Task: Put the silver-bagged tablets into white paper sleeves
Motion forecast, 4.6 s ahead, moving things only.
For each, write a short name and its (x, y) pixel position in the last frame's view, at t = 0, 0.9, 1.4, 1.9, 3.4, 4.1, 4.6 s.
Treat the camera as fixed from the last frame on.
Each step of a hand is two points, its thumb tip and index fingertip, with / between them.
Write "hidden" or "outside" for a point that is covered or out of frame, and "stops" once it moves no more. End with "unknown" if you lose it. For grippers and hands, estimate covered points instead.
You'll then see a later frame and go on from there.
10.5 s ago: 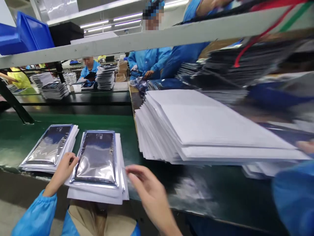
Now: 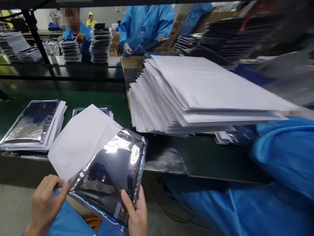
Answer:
silver-bagged tablet: hidden (116, 175) outside outside hidden hidden hidden
white paper sleeve: (82, 141) (86, 151) (68, 192) (82, 206) (69, 212) (69, 210) (65, 207)
left hand: (67, 179)/(64, 185) (70, 199)/(74, 200) (38, 218)/(46, 207) unknown

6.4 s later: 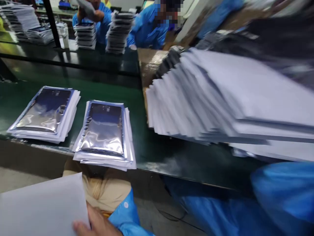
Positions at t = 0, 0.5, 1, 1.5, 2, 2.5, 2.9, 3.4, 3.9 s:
white paper sleeve: (44, 208) outside (272, 78) stops
silver-bagged tablet: (102, 129) (102, 129) (102, 129) (102, 129) (102, 129) (102, 129) (102, 129) (98, 124) (97, 124)
right hand: (78, 224)/(75, 205) outside (190, 150)/(183, 140) (131, 135)/(131, 129) (130, 130)/(129, 127) (122, 126)/(123, 122) (124, 123)/(125, 120) (119, 119)/(120, 123) (109, 120)/(117, 121)

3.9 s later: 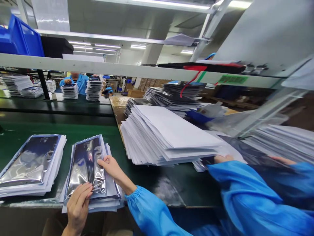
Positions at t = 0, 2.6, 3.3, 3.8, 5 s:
silver-bagged tablet: (87, 168) (125, 228) (122, 225) (120, 223) (127, 215)
white paper sleeve: (101, 199) (94, 171) (95, 178) (91, 182) (99, 183)
left hand: (89, 193)/(94, 189) (87, 206)/(98, 197) (76, 234)/(77, 232) outside outside
right hand: (98, 161)/(104, 162) outside/(145, 235) (138, 229)/(138, 219) (138, 223)/(136, 215) (133, 230)/(136, 220)

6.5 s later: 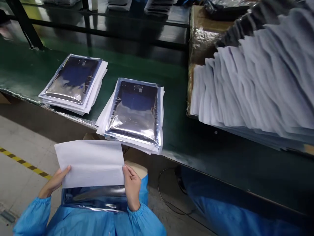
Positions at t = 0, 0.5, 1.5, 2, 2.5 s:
white paper sleeve: (91, 164) (94, 189) (77, 168) hidden hidden
left hand: (71, 165)/(72, 163) (72, 191)/(76, 192) unknown
right hand: (123, 166)/(119, 164) (126, 196)/(125, 191) (111, 205)/(105, 175) unknown

